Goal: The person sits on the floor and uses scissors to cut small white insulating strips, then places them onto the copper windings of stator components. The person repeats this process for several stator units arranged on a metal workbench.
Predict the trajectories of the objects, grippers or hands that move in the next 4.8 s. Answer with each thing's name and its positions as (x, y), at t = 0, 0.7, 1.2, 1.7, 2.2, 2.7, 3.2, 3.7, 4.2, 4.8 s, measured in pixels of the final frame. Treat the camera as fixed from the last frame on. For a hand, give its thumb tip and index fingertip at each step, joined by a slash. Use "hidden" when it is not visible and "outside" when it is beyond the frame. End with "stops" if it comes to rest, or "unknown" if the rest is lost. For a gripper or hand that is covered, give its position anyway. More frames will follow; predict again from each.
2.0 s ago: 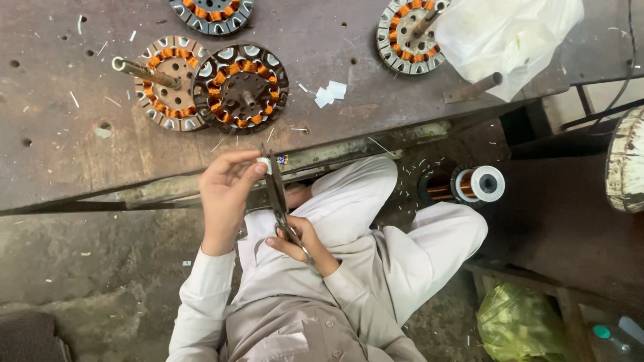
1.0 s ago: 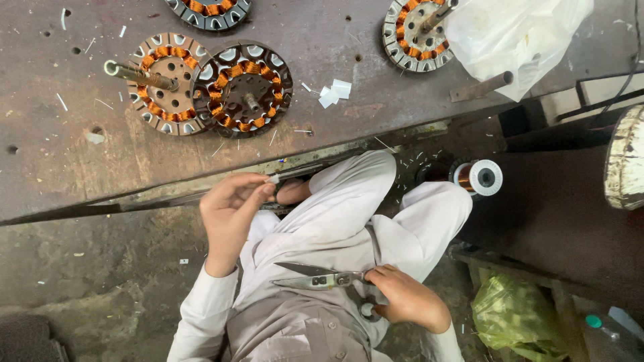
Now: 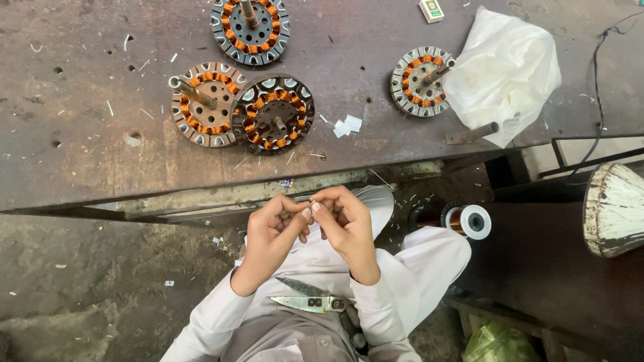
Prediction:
black stator with copper windings: (274, 116) (274, 116) (289, 105) (302, 113) (312, 118) (319, 114) (322, 114) (325, 118) (327, 115) (336, 119)
small white insulating strip: (313, 205) (277, 216) (275, 128) (291, 121) (303, 130) (312, 124) (320, 121) (319, 124) hidden hidden
left hand: (306, 214)/(306, 213) (271, 218)/(269, 214) (265, 122)/(251, 96) (281, 132)/(279, 103) (296, 134)/(300, 108) (300, 129)/(303, 104) (305, 129)/(309, 104) (309, 133)/(316, 109) (317, 131)/(325, 105) (325, 134)/(336, 111)
right hand: (317, 208)/(316, 203) (280, 226)/(278, 212) (280, 136)/(283, 122) (293, 128)/(296, 114) (306, 129)/(318, 115) (314, 133)/(321, 116) (319, 130)/(322, 122) (323, 125)/(328, 127) (333, 121)/(336, 128) (341, 129)/(345, 125)

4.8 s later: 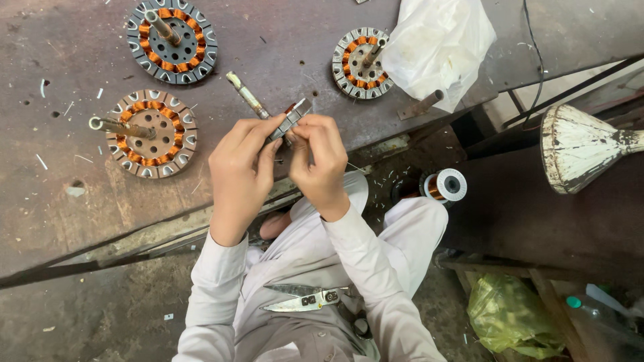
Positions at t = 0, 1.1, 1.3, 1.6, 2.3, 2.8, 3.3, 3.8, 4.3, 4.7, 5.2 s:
large metal scissors: (318, 299) (318, 299) (318, 299) (318, 299) (318, 299) (318, 299) (318, 299) (318, 299) (327, 287) (339, 270) (302, 217)
black stator with copper windings: (286, 123) (270, 117) (269, 116) (268, 113) (267, 116) (280, 161) (267, 140) (234, 136) (238, 143) stops
small white insulating strip: hidden hidden hidden hidden hidden hidden hidden hidden hidden (324, 126) (309, 146)
left hand: (277, 140)/(282, 116) (264, 121)/(256, 101) (262, 120)/(254, 102) (259, 118)/(250, 100) (261, 122)/(255, 105) (289, 177)/(279, 154) (261, 149)/(248, 132) (218, 112)/(208, 108) (308, 131)/(314, 110) (319, 136)/(324, 125) (323, 144)/(324, 139)
right hand: (294, 131)/(297, 126) (276, 120)/(276, 95) (277, 117)/(277, 94) (276, 114)/(274, 91) (272, 109)/(271, 95) (274, 194)/(290, 144) (296, 122)/(283, 110) (320, 188)/(317, 174) (365, 315)/(357, 279) (356, 300)/(370, 281) (294, 245)/(298, 236)

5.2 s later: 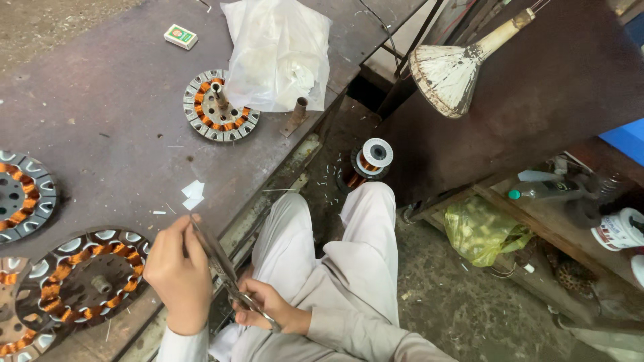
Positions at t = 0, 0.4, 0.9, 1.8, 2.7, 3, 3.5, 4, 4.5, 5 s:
large metal scissors: (231, 286) (224, 293) (218, 299) (221, 298) (223, 298) (222, 301) (225, 304) stops
small white insulating strip: (181, 232) (177, 256) (183, 288) (196, 289) hidden hidden hidden hidden hidden (214, 293)
left hand: (190, 225)/(188, 219) (178, 262)/(179, 258) (191, 285)/(182, 277) (196, 289)/(191, 282) (201, 293)/(193, 284) (204, 301)/(196, 292) (207, 301)/(201, 296) (205, 301)/(198, 296) (207, 303)/(201, 299) (210, 302)/(204, 295)
right hand: (238, 319)/(240, 305) (240, 340)/(237, 314) (226, 346)/(234, 320) (225, 343)/(227, 312) (225, 334)/(240, 317) (226, 335)/(239, 325) (229, 333)/(245, 328) (229, 336)/(240, 327) (232, 336)/(250, 332) (229, 344)/(238, 320)

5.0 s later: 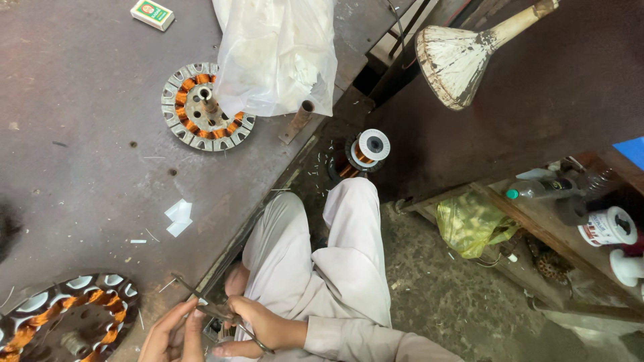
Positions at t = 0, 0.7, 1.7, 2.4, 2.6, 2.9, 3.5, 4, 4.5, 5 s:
large metal scissors: (217, 310) (211, 309) (217, 320) (222, 319) (224, 309) (221, 293) (216, 330) (220, 333) (225, 323) (221, 317)
small white insulating strip: (201, 302) hidden (194, 320) (194, 325) (193, 321) (193, 346) (145, 347) (166, 332) (183, 330) (178, 355)
left hand: (197, 312)/(190, 305) (194, 316)/(182, 305) (184, 333)/(180, 325) (188, 333)/(185, 325) (192, 329)/(186, 323) (205, 347)/(187, 338) (144, 355)/(129, 343) (169, 339)/(153, 331) (182, 335)/(170, 328) (185, 356)/(165, 344)
right hand: (222, 357)/(230, 327) (219, 349)/(232, 330) (216, 354)/(223, 329) (220, 347)/(232, 330) (220, 336)/(236, 330) (219, 333)/(226, 328) outside/(223, 355) outside/(213, 346) (229, 356)/(247, 345) (225, 354)/(242, 343)

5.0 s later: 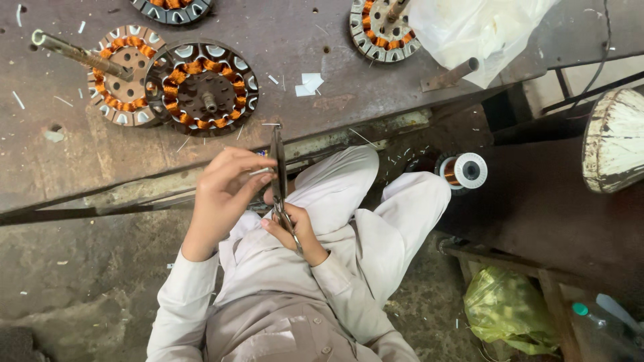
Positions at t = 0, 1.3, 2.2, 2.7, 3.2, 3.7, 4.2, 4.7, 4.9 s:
large metal scissors: (280, 197) (278, 204) (281, 207) (284, 204) (283, 204) (278, 210) (310, 277) (303, 268) (303, 268)
small white insulating strip: (266, 172) (274, 167) (278, 172) (280, 175) (278, 176) (305, 195) (329, 210) (340, 202) (340, 207)
left hand: (267, 178)/(266, 157) (271, 169)/(269, 158) (277, 174)/(275, 163) (274, 176)/(274, 167) (271, 178)/(271, 169) (250, 170)/(243, 162) (324, 213)/(326, 205) (332, 209)/(338, 200) (333, 212)/(338, 202)
right hand: (264, 222)/(279, 226) (266, 233)/(266, 215) (264, 233)/(274, 227) (271, 224)/(283, 228) (270, 224)/(282, 226) (289, 238)/(309, 240) (345, 302)/(348, 276) (344, 215)/(345, 209) (346, 216)/(348, 209)

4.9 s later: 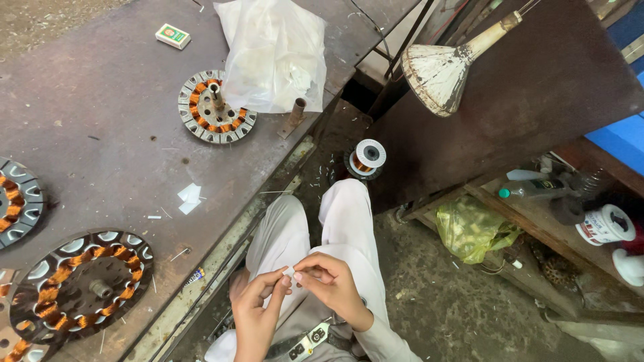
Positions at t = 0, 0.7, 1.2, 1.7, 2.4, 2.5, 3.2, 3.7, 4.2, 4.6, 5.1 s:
black stator with copper windings: (85, 284) (85, 284) (85, 284) (82, 259) (128, 254) (129, 254) (133, 250) (124, 250) (123, 248) (112, 254) (111, 266)
small white insulating strip: (289, 273) (285, 286) (262, 306) (154, 296) (112, 270) (116, 269) (121, 269) (108, 268) (107, 256) (77, 273) (83, 290)
left hand: (287, 281)/(285, 269) (284, 288)/(285, 287) (252, 302)/(247, 297) (37, 310)/outside (114, 299)/(82, 288) (119, 300)/(90, 287) (118, 300)/(89, 287) (104, 299)/(76, 281) (106, 294)/(76, 273) (77, 299)/(39, 282) (84, 299)/(50, 293)
right hand: (298, 276)/(296, 270) (287, 281)/(289, 281) (264, 314)/(260, 303) (163, 302)/(160, 289) (123, 274)/(121, 261) (125, 274)/(123, 262) (128, 275)/(129, 271) (118, 274)/(118, 265) (123, 260)/(115, 255) (113, 281)/(87, 269) (101, 284)/(83, 260)

